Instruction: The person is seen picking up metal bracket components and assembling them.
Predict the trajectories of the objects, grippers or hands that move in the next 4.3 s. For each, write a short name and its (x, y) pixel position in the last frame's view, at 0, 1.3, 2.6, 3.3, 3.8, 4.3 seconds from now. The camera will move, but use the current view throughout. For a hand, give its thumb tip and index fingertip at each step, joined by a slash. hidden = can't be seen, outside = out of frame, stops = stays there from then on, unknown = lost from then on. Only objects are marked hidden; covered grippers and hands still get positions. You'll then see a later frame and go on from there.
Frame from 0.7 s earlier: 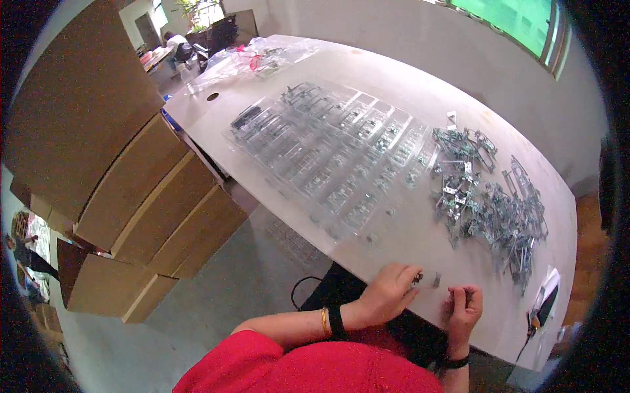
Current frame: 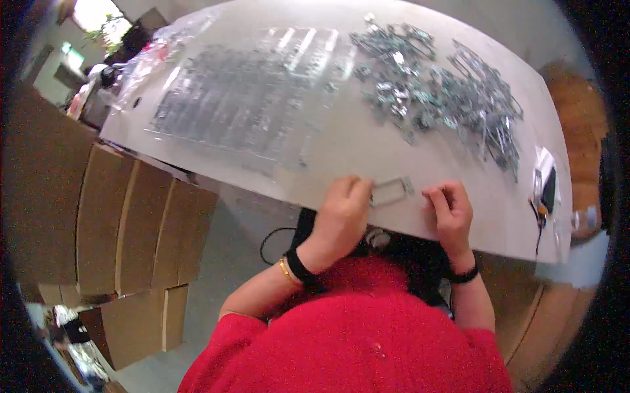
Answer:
rectangular metal bracket: (390, 191) hidden (224, 46) (228, 54) (229, 53) (224, 57)
left hand: (361, 194)/(367, 178) (361, 183)/(366, 172) (210, 50)/(209, 50) (214, 59)/(213, 59) (217, 59)/(215, 59) (207, 68)/(210, 64)

